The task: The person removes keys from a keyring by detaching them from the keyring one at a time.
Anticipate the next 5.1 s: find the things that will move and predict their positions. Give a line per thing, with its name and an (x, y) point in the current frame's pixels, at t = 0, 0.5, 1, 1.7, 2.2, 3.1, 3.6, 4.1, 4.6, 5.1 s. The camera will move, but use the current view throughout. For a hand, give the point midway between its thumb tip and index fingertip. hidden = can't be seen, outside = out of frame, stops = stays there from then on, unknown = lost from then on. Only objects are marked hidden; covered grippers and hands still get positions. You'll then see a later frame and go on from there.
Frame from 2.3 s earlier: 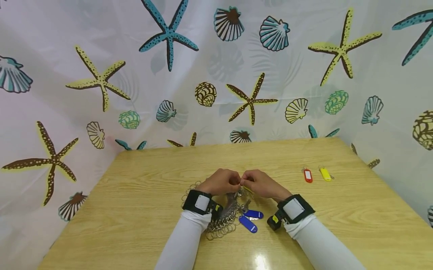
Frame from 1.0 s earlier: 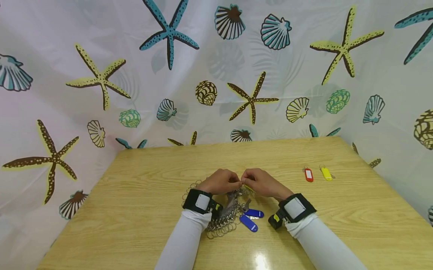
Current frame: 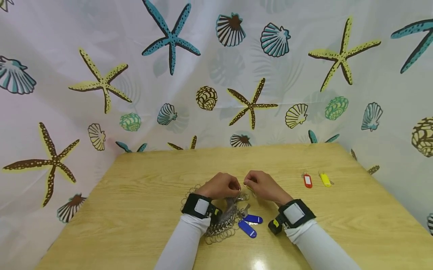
key with yellow tag: (251, 192) (271, 183) (294, 180) stops
key with blue tag: (253, 219) (253, 219) (253, 219) (253, 219) (253, 219) (253, 219) (253, 219) (253, 213) (253, 207) (253, 202)
right hand: (245, 180) (264, 170) (289, 169) (290, 169) (257, 173) (243, 207) (242, 205) (254, 204) (250, 196) (244, 188)

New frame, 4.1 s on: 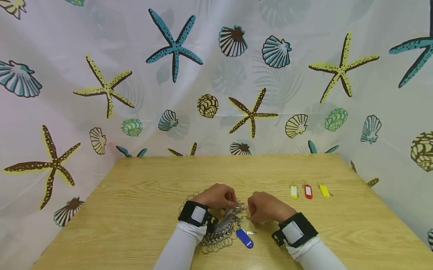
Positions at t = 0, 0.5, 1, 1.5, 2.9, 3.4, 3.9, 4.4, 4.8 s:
key with blue tag: (252, 222) (251, 216) (251, 210) stops
right hand: (253, 213) (249, 204) (243, 196) stops

